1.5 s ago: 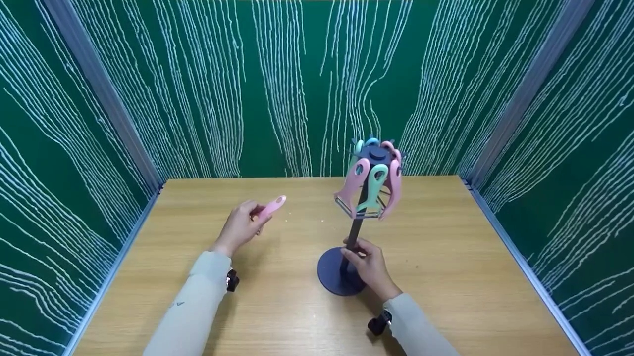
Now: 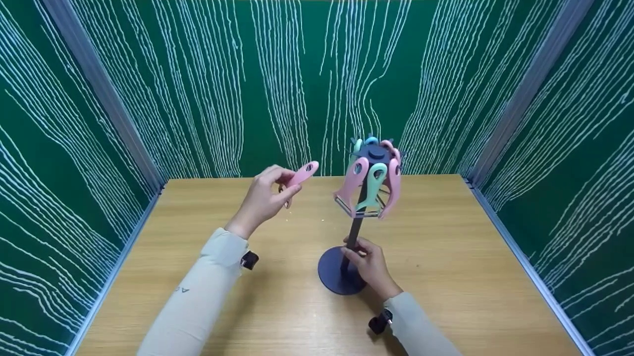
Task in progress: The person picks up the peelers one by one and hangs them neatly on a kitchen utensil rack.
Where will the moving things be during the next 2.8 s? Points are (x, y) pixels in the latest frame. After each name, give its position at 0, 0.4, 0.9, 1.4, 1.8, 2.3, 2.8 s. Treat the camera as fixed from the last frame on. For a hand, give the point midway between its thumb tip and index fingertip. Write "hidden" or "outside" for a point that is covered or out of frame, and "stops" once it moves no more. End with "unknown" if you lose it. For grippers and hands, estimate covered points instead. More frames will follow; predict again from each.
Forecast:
pink peeler: (298, 178) (305, 171) (318, 163) (328, 159) (336, 164) (337, 170) (341, 172)
left hand: (312, 180) (319, 174) (331, 166) (341, 163) (348, 168) (352, 174) (350, 177)

